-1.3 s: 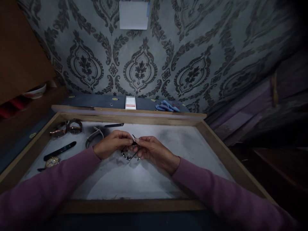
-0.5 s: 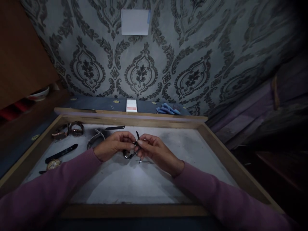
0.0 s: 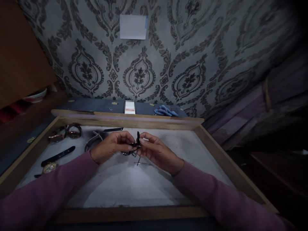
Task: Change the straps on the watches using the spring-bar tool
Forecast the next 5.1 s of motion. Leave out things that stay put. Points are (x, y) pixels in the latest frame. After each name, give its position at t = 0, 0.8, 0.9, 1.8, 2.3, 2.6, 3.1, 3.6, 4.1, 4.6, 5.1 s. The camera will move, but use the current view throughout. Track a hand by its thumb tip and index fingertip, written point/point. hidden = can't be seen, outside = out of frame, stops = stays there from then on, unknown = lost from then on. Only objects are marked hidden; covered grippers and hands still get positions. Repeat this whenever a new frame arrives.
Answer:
left hand: (136, 149)/(134, 144) (136, 152)/(135, 148) (137, 151)/(135, 148) (136, 152)/(136, 148) (132, 152)/(134, 151) (136, 155)/(136, 151) (133, 157)/(135, 154) (133, 157)/(134, 154) (136, 156)/(134, 153) (135, 139)/(132, 139) (136, 142)/(133, 141)
right hand: (140, 141)/(139, 140) (138, 147)/(142, 149) (138, 147)/(142, 149) (141, 151)/(144, 150) (140, 152)/(143, 153) (140, 152)/(142, 152) (137, 155)/(141, 155) (133, 155)/(141, 156) (132, 152)/(139, 155) (135, 145)/(135, 145) (138, 143)/(138, 147)

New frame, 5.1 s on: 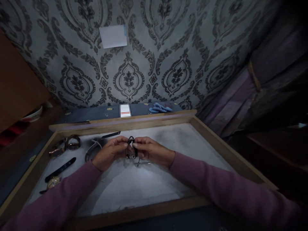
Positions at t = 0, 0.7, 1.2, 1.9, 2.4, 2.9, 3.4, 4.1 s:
wristwatch with thin black strap: (131, 149) (132, 155) (133, 153) (130, 146) (130, 148) (130, 149) (131, 146) (135, 141)
left hand: (131, 144)/(129, 143) (132, 149)/(133, 148) (130, 147)/(128, 143) (126, 142)/(126, 139) (128, 143)/(128, 141) (129, 145)/(129, 143) (127, 141)/(127, 137) (131, 148)/(127, 137)
right hand: (132, 145)/(134, 148) (131, 150)/(129, 153) (131, 147)/(129, 150) (132, 141)/(132, 145) (131, 145)/(132, 145) (134, 148)/(130, 140) (134, 144)/(133, 139) (138, 143)/(139, 138)

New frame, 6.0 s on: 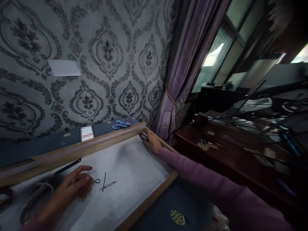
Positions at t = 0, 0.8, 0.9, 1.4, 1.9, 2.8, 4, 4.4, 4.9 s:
smartwatch with grey strap: (37, 200) (37, 200) (37, 200) (37, 200) (33, 207) (48, 204) (67, 191) (72, 191) (76, 191)
left hand: (92, 173)/(92, 170) (73, 178)/(75, 181) (53, 172)/(55, 175) (9, 184)/(9, 186) (39, 192)/(43, 192) (48, 176)/(46, 181) (66, 200)/(67, 196) (71, 200)/(70, 201) (80, 201)/(84, 183)
right hand: (144, 141)/(144, 133) (115, 162)/(124, 165) (109, 165)/(119, 169) (95, 173)/(99, 178) (80, 182)/(82, 185) (68, 177)/(70, 174) (82, 159)/(84, 160) stops

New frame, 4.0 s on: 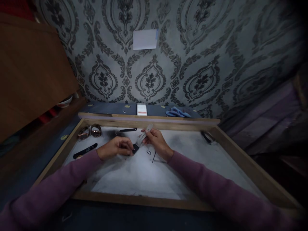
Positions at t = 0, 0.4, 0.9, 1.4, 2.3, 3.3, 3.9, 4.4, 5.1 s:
smartwatch with grey strap: (135, 148) (137, 150) (139, 152) (141, 151) (142, 147) (140, 141) (141, 141) (139, 146) (134, 158)
left hand: (134, 154)/(132, 151) (134, 156)/(132, 155) (137, 160)/(142, 149) (139, 160)/(148, 143) (143, 161)/(147, 141) (138, 147)/(139, 146) (137, 149)/(139, 149) (139, 149)/(140, 150) (147, 169)/(140, 156)
right hand: (143, 129)/(143, 132) (143, 130)/(143, 132) (142, 130)/(142, 133) (143, 129)/(144, 133) (142, 156)/(143, 135) (142, 146)/(141, 148) (144, 146)/(144, 147) (144, 150)/(143, 156) (142, 159)/(135, 159)

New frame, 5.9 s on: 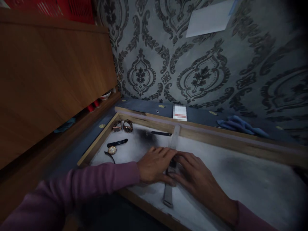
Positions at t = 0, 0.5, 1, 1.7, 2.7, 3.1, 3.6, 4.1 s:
gold-faced watch: (112, 150) (112, 150) (112, 150) (113, 149) hidden hidden hidden (104, 154)
wide black watch strap: (117, 142) (117, 142) (117, 143) (122, 144) (112, 144) stops
left hand: (181, 185)/(180, 156) (121, 144)/(120, 148) (112, 150)/(109, 155) (118, 149)/(124, 143) (110, 143)/(114, 149) (155, 151)/(160, 147) (168, 167)/(178, 150) (165, 170)/(176, 149)
right hand: (171, 171)/(170, 160) (172, 171)/(171, 160) (172, 171)/(170, 160) (173, 169)/(171, 159) (172, 169)/(170, 159) (172, 170)/(172, 160) (172, 174)/(172, 162) (169, 180)/(172, 161)

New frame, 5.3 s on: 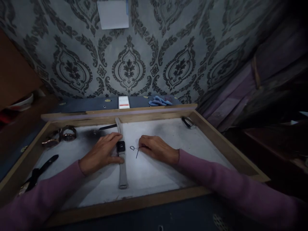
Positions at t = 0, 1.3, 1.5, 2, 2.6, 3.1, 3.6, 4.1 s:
smartwatch with grey strap: (121, 147) (124, 148) (124, 148) (124, 148) (124, 149) (127, 147) stops
silver spring-bar tool: (141, 150) (143, 140) (144, 141) (144, 141) (141, 139) (138, 139) (137, 141) (133, 136)
left hand: (123, 158)/(125, 138) (126, 159)/(126, 138) (125, 160)/(126, 138) (126, 159)/(126, 138) (124, 158)/(125, 138) (127, 159)/(128, 139) (130, 162)/(130, 140) (132, 164)/(132, 142)
right hand: (140, 148)/(142, 150) (141, 140)/(137, 136) (141, 139)/(137, 134) (142, 138)/(139, 136) (140, 140)/(138, 140) (135, 138)/(137, 143) (136, 137)/(138, 143) (131, 133)/(134, 140)

